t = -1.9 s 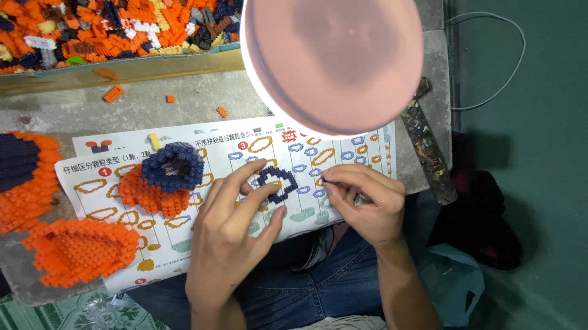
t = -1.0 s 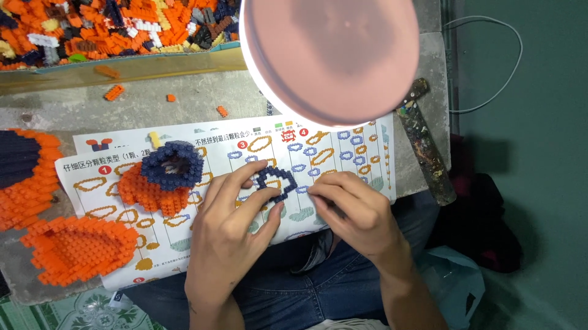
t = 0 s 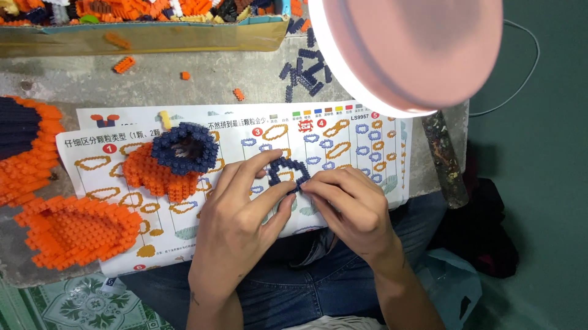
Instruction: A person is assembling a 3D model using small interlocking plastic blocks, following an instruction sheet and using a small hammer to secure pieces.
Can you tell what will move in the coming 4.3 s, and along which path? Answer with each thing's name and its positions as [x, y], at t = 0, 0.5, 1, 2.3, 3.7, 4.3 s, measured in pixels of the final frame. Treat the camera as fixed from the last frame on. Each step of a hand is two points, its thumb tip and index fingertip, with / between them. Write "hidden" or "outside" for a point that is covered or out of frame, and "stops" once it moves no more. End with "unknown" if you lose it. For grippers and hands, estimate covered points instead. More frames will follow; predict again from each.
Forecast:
navy blue block ring: [288, 174] [288, 175] [289, 175] [283, 200] [291, 190] [293, 189]
tiny navy block: [300, 186] [300, 186] [301, 185] [317, 201] [310, 191] hidden
left hand: [289, 202]/[292, 187] [289, 201]/[293, 187] [291, 201]/[295, 186] [298, 215]/[292, 196] [304, 209]/[296, 170] [303, 211]/[299, 170]
right hand: [309, 195]/[306, 187] [310, 195]/[306, 187] [310, 193]/[308, 184] [317, 211]/[323, 193] [314, 201]/[316, 190] [316, 200]/[317, 189]

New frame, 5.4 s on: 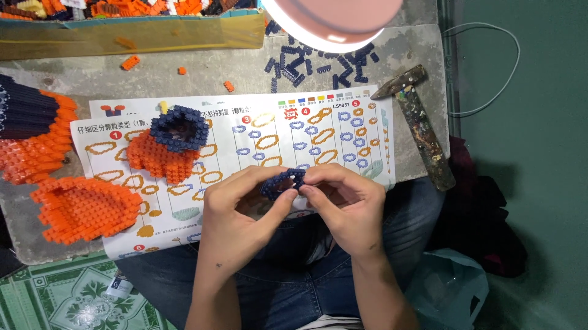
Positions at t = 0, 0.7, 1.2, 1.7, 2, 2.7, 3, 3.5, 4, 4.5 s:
navy blue block ring: [283, 182] [278, 188] [281, 167] [290, 162] [294, 160] [285, 164] [281, 165] [284, 166] [321, 180] [327, 180]
orange and navy block assembly: [168, 143] [168, 143] [168, 143] [168, 143] [168, 143] [168, 143] [168, 143] [181, 142] [221, 159] [247, 168]
small paint-flecked hammer: [420, 125] [420, 125] [420, 125] [419, 127] [355, 197] [418, 127] [417, 123] [426, 136] stops
left hand: [291, 199]/[289, 174] [287, 197]/[292, 181] [280, 182]/[278, 150] [288, 181]/[280, 146] [287, 180]/[281, 144] [279, 185]/[278, 148] [268, 184]/[270, 160] [214, 149]/[153, 111] [243, 181]/[212, 141] [268, 198]/[246, 138]
right hand: [304, 193]/[306, 181] [299, 196]/[302, 183] [347, 174]/[349, 162] [423, 155]/[433, 117] [374, 223]/[362, 196] [417, 156]/[415, 131] [410, 149]/[414, 122] [303, 176]/[297, 146] [339, 194]/[337, 172] [323, 205]/[319, 166]

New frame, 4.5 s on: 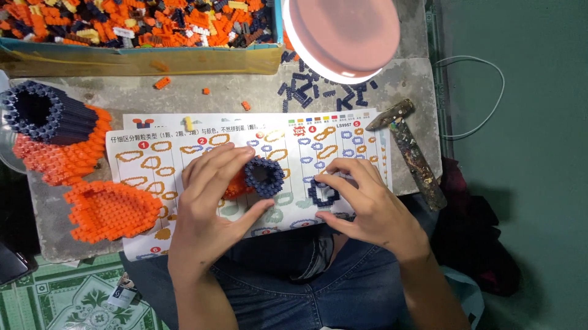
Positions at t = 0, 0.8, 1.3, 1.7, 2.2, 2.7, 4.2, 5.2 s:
navy blue block ring: [323, 192] [335, 194] [335, 192] [335, 191] [335, 191] [325, 193] [265, 188] [266, 185]
left hand: [270, 207]/[252, 151] [268, 212]/[257, 162] [268, 212]/[258, 161] [268, 211]/[257, 159] [268, 213]/[258, 161] [269, 219]/[260, 164] [258, 206]/[251, 170] [256, 205]/[253, 163]
right hand: [320, 216]/[317, 179] [337, 212]/[330, 182] [338, 214]/[341, 169] [334, 214]/[333, 178] [337, 211]/[330, 180] [328, 215]/[320, 179] [280, 206]/[250, 173] [291, 194]/[271, 164]

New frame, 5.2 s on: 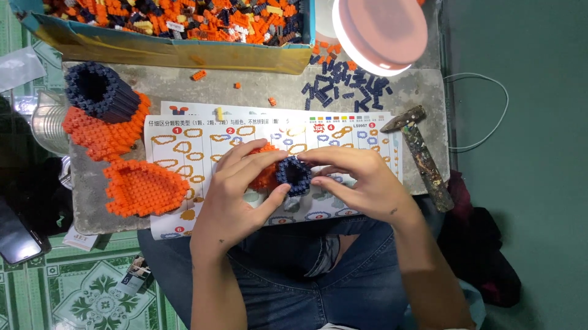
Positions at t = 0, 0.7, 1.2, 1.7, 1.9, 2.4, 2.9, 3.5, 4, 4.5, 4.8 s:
small paint-flecked hammer: [422, 157] [422, 157] [422, 157] [422, 157] [422, 157] [422, 157] [422, 157] [422, 152] [375, 198] [347, 201] [354, 193]
right hand: [317, 186]/[301, 156] [316, 191]/[309, 170] [311, 192]/[306, 173] [309, 192]/[308, 173] [309, 191]/[307, 173] [310, 193]/[306, 175] [310, 192]/[306, 174] [411, 171]/[429, 143] [392, 217]/[382, 200] [376, 223]/[354, 194] [376, 215]/[359, 185]

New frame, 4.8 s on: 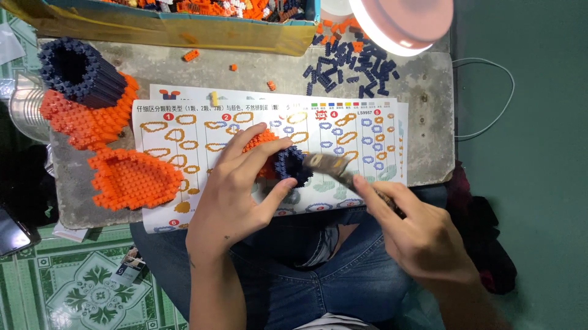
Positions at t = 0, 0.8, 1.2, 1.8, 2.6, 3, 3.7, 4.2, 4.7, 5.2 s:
small paint-flecked hammer: [356, 184] [331, 169] [326, 176] [338, 195] [355, 194] [370, 180] [353, 178] [351, 180] [340, 174] [325, 177]
left hand: [290, 186]/[286, 143] [293, 187]/[286, 140] [297, 184]/[285, 142] [303, 191]/[289, 140] [292, 195]/[290, 140] [297, 195]/[288, 142] [296, 196]/[288, 142] [295, 194]/[287, 143] [306, 193]/[286, 143] [296, 195]/[286, 141]
right hand: [379, 207]/[362, 176] [359, 194]/[334, 159] [357, 200]/[330, 170] [364, 213]/[346, 189] [383, 213]/[363, 190] [389, 204]/[375, 175] [371, 196]/[362, 170] [377, 205]/[361, 174] [365, 199]/[347, 167] [358, 201]/[328, 168]

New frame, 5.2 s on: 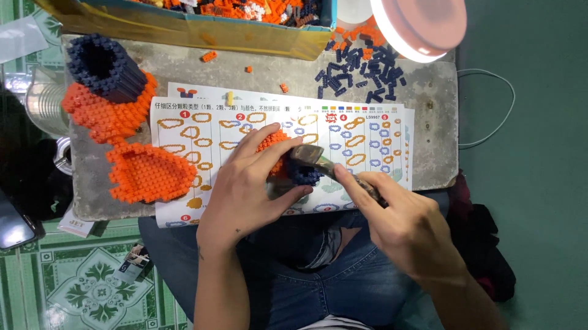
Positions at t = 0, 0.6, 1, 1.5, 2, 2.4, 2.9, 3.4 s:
orange and navy block assembly: [288, 160] [288, 159] [289, 158] [290, 160] [291, 174] [286, 186] [277, 236] [284, 157]
small paint-flecked hammer: [337, 174] [339, 183] [343, 198] [363, 194] [402, 179] [376, 193] [364, 196] [370, 190]
left hand: [305, 194]/[298, 141] [310, 194]/[297, 141] [307, 195]/[297, 141] [303, 195]/[297, 142] [300, 203]/[299, 147] [290, 213]/[301, 161] [246, 250]/[303, 212] [288, 189]/[295, 138]
right hand: [366, 201]/[339, 167] [361, 210]/[343, 180] [373, 222]/[347, 192] [385, 213]/[370, 191] [410, 205]/[411, 169] [385, 224]/[383, 178] [372, 229]/[369, 183] [378, 229]/[378, 181]

